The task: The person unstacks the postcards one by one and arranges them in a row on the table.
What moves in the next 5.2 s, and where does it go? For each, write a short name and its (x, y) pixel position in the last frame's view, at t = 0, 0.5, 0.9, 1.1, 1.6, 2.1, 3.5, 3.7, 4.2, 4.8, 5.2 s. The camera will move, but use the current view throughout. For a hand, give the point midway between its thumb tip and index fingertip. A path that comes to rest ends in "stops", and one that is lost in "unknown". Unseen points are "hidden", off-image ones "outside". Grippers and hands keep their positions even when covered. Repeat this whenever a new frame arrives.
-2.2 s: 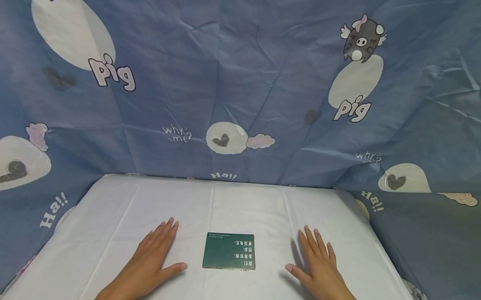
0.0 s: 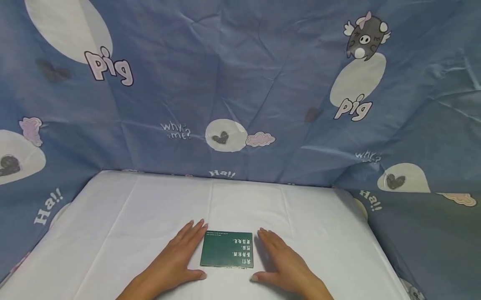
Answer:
green postcard with small white text: (227, 249) (227, 249) (228, 249) (228, 248) (226, 243) (222, 232) (205, 201) (203, 199) (201, 195) (196, 196) (194, 195)
left hand: (202, 249) (207, 247) (207, 247) (208, 247) (205, 243) (200, 231) (187, 201) (185, 198) (184, 194) (178, 195) (178, 193)
right hand: (250, 252) (241, 250) (239, 249) (239, 249) (238, 243) (233, 231) (215, 201) (213, 198) (211, 196) (205, 196) (203, 195)

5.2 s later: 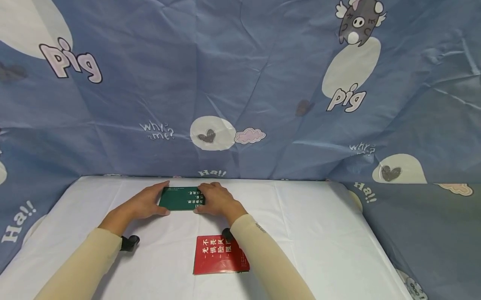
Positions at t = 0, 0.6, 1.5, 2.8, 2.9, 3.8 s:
left hand: (165, 198) (163, 197) (192, 227) (199, 260) stops
right hand: (192, 198) (195, 196) (216, 226) (235, 257) stops

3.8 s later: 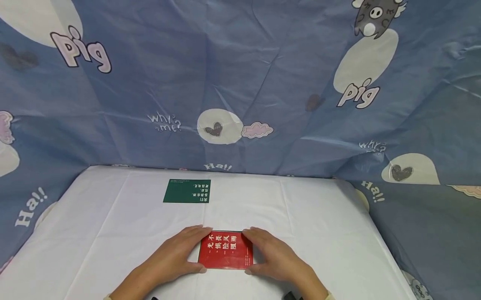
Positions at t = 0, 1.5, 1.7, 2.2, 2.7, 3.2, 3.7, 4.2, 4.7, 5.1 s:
red postcard with eight bold white characters: (225, 250) (227, 249) (228, 248) (233, 241) (236, 231) (239, 216) (238, 204) (237, 198) (236, 194) (235, 192)
left hand: (204, 251) (205, 248) (206, 247) (210, 240) (214, 232) (217, 215) (218, 203) (217, 197) (216, 193) (216, 192)
right hand: (239, 251) (240, 249) (242, 247) (245, 240) (248, 231) (249, 217) (248, 205) (245, 199) (244, 194) (242, 193)

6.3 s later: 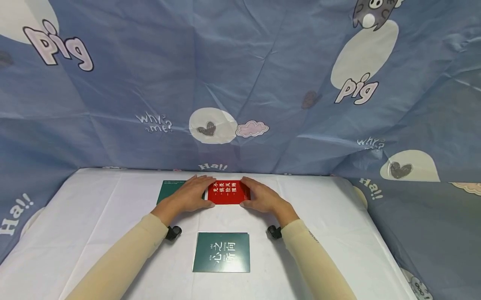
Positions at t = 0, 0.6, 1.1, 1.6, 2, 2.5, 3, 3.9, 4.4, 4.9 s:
left hand: (209, 192) (209, 192) (212, 195) (213, 218) (204, 244) (200, 255) stops
right hand: (236, 191) (237, 191) (239, 194) (237, 215) (240, 240) (235, 253) stops

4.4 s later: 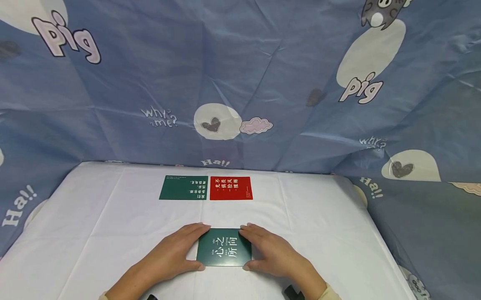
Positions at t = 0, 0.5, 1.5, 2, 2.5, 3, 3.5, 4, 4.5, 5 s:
green postcard with four large white characters: (225, 247) (224, 247) (230, 242) (242, 237) (249, 231) (260, 220) (269, 211) (277, 199) (278, 192) (277, 187)
left hand: (203, 248) (203, 247) (207, 243) (221, 236) (227, 230) (239, 221) unknown
right hand: (237, 249) (237, 249) (241, 241) (245, 236) (253, 231) (265, 220) (274, 211) (282, 200) (283, 191) (281, 187)

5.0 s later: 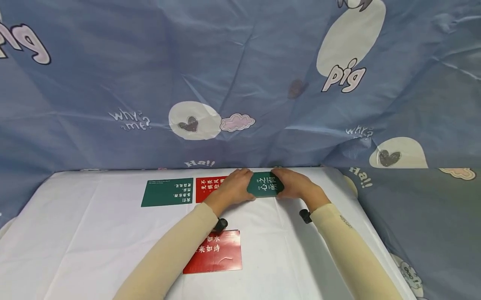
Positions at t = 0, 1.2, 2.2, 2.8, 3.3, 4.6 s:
left hand: (250, 186) (249, 187) (232, 215) (198, 254) stops
right hand: (270, 184) (267, 186) (253, 207) (231, 251) (228, 252) (226, 251)

